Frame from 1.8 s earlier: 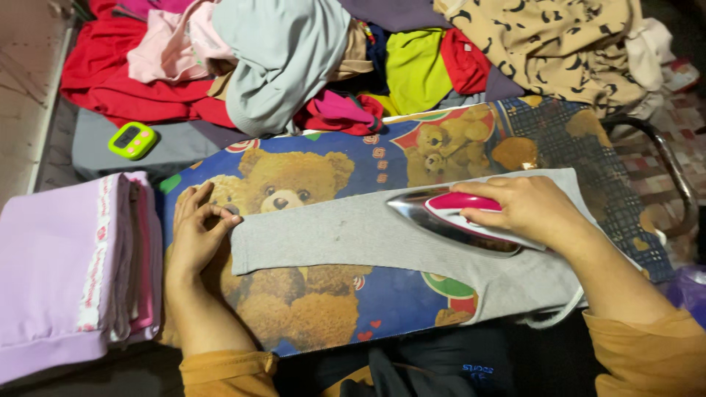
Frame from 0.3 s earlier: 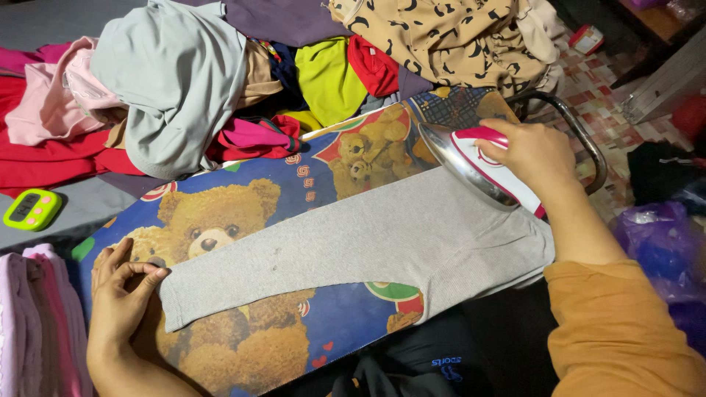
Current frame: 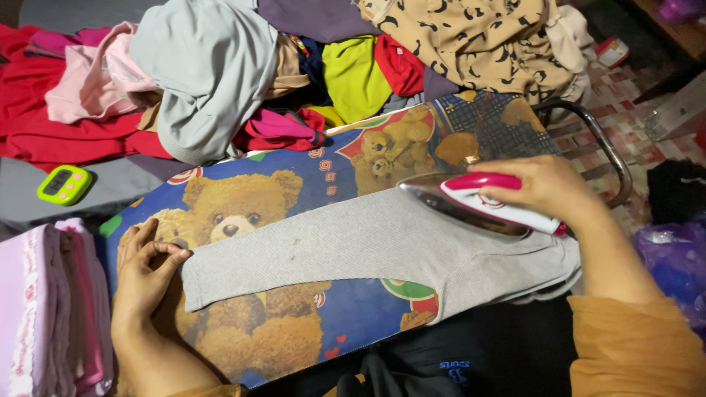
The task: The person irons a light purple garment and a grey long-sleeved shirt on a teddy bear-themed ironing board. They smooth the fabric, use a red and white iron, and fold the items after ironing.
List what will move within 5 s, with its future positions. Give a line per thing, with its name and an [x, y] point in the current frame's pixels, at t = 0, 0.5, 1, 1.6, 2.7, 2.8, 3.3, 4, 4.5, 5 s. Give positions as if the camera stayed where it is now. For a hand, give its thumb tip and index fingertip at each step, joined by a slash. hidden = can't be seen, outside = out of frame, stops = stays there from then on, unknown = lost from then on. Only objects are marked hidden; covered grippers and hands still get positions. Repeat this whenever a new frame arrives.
red and white iron: [480, 203] [300, 255] [233, 274] [427, 238] [519, 201] [518, 209] [366, 233] [295, 272] [261, 288] [217, 285]
right hand: [480, 196]/[472, 170] [290, 257]/[281, 227] [222, 278]/[214, 248] [432, 235]/[425, 201] [519, 176]/[536, 156] [514, 188]/[527, 166] [364, 223]/[367, 193] [287, 267]/[287, 233] [249, 291]/[253, 253] [190, 291]/[189, 260]

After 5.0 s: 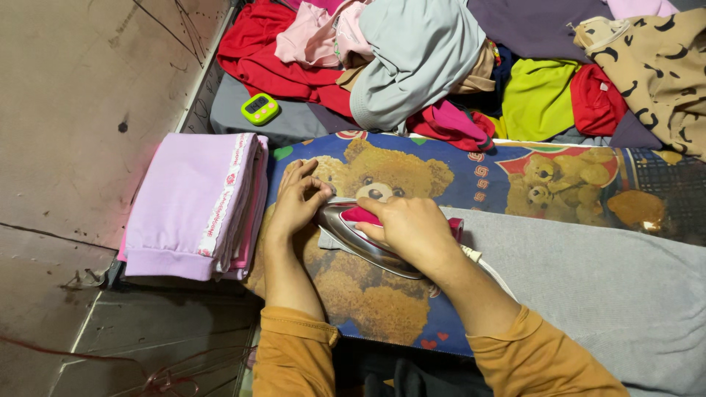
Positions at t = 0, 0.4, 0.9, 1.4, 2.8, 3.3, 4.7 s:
red and white iron: [377, 235] [377, 236] [379, 235] [498, 244] [630, 297] [630, 256] [632, 278]
left hand: [329, 193]/[326, 189] [327, 192]/[326, 189] [325, 188]/[325, 187] [330, 196]/[323, 191] [331, 193]/[325, 187] [331, 192]/[326, 185] [350, 195]/[332, 152]
right hand: [358, 230]/[362, 204] [361, 231]/[369, 206] [360, 231]/[369, 207] [490, 239]/[501, 206] [641, 308]/[644, 277] [628, 259]/[644, 228] [628, 273]/[650, 248]

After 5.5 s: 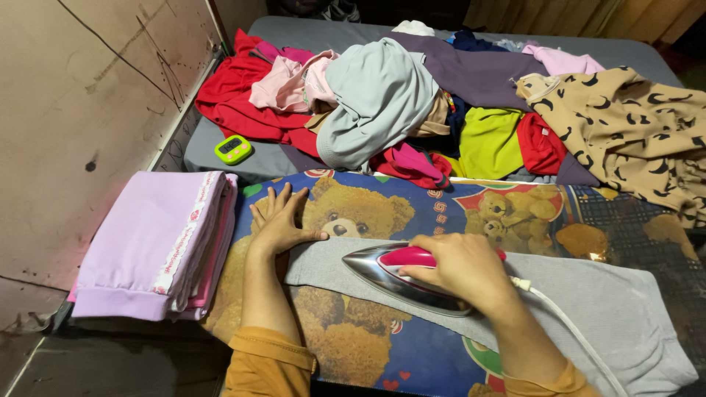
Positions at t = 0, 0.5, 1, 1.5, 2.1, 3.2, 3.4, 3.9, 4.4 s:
red and white iron: [414, 273] [518, 284] [499, 288] [384, 258] [565, 279] [560, 275] [518, 296] [427, 252] [399, 286]
right hand: [405, 273]/[416, 246] [518, 282]/[531, 265] [503, 286]/[515, 266] [364, 263]/[379, 234] [555, 273]/[568, 252] [555, 271]/[568, 250] [515, 302]/[524, 273] [416, 251]/[431, 229] [386, 287]/[400, 261]

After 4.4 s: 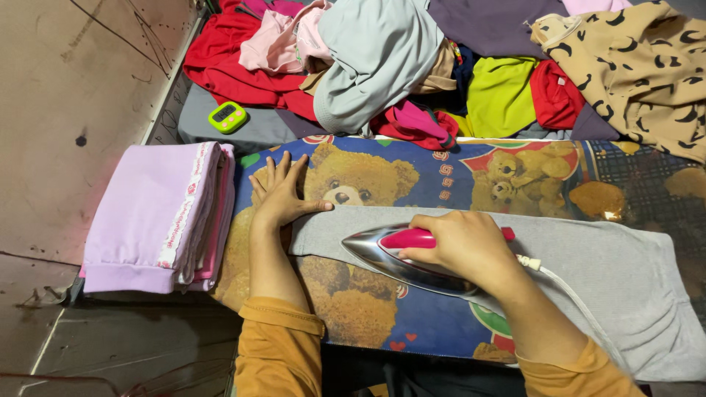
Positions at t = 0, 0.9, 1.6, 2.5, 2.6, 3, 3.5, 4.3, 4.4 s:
red and white iron: [413, 255] [432, 242] [615, 256] outside outside outside outside stops
light grey pants: [518, 248] [518, 248] [518, 248] [518, 248] [518, 248] [518, 248] [518, 248] [577, 176] [550, 180]
left hand: [330, 212]/[303, 158] [329, 218]/[305, 154] [328, 220]/[305, 156] [320, 218]/[303, 158] [320, 218]/[303, 158] [324, 217]/[306, 158] [334, 214]/[328, 175] [272, 119]/[265, 122] [295, 130]/[286, 130]
right hand: [399, 257]/[412, 230] [418, 244]/[435, 219] [612, 237]/[628, 225] outside outside outside outside [627, 134]/[640, 125] [600, 144]/[611, 129]

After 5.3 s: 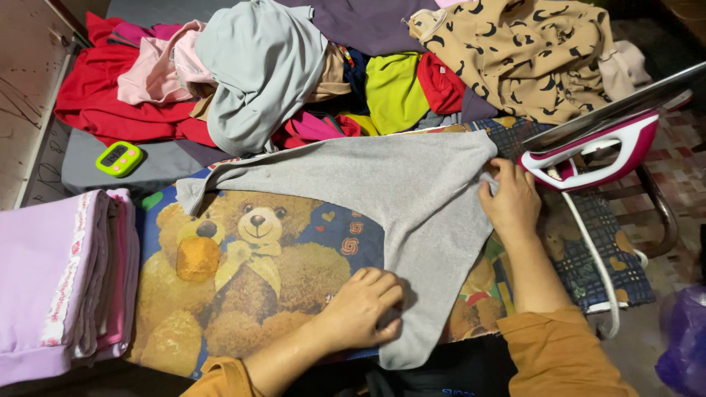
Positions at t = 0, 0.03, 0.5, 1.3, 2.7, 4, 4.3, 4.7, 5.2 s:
light grey pants: [397, 187] [397, 187] [397, 193] [375, 188] [369, 195] [366, 207] [364, 209] [375, 235] [365, 218]
left hand: [394, 324]/[398, 296] [386, 319]/[397, 288] [334, 262]/[339, 236] [199, 239]/[201, 229] [236, 226]/[229, 209] [245, 232]/[242, 218] [239, 237]/[232, 230] [209, 236]/[197, 227] [179, 233]/[173, 228]
right hand: [486, 184]/[496, 164] [488, 186]/[498, 167] [500, 195]/[503, 168] [403, 219]/[388, 217] [397, 193]/[388, 180] [503, 176]/[504, 165] [506, 176]/[508, 169] [510, 175]/[518, 160] [497, 186]/[510, 147]

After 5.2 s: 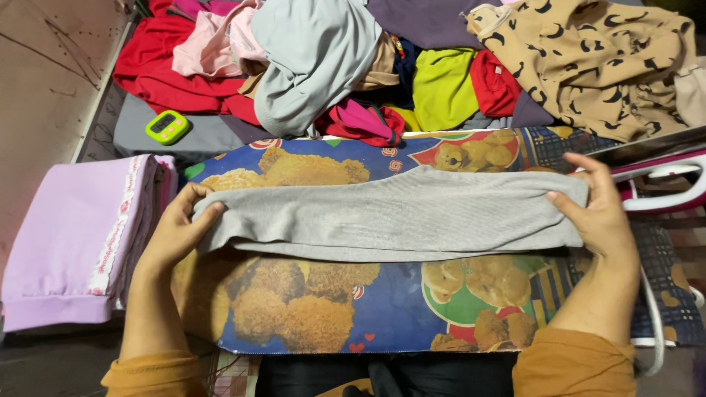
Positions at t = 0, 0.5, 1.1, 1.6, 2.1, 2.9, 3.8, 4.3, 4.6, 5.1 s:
light grey pants: [403, 215] [401, 205] [395, 206] [397, 207] [400, 205] [397, 204] [411, 241] [404, 220] [400, 199] [399, 214]
left hand: [221, 208]/[214, 203] [220, 219]/[211, 192] [218, 216]/[222, 211] [213, 226]/[226, 217] [211, 223]/[220, 213] [224, 239]/[221, 233] [206, 218]/[201, 214] [203, 197]/[198, 183] [190, 232]/[199, 224] [228, 217]/[208, 211]
right hand: [547, 199]/[567, 160] [539, 206]/[559, 160] [452, 244]/[452, 227] [468, 229]/[470, 222] [468, 232]/[469, 224] [531, 241]/[529, 221] [575, 199]/[580, 190] [569, 196]/[576, 176] [593, 222]/[586, 215] [548, 219]/[570, 210]

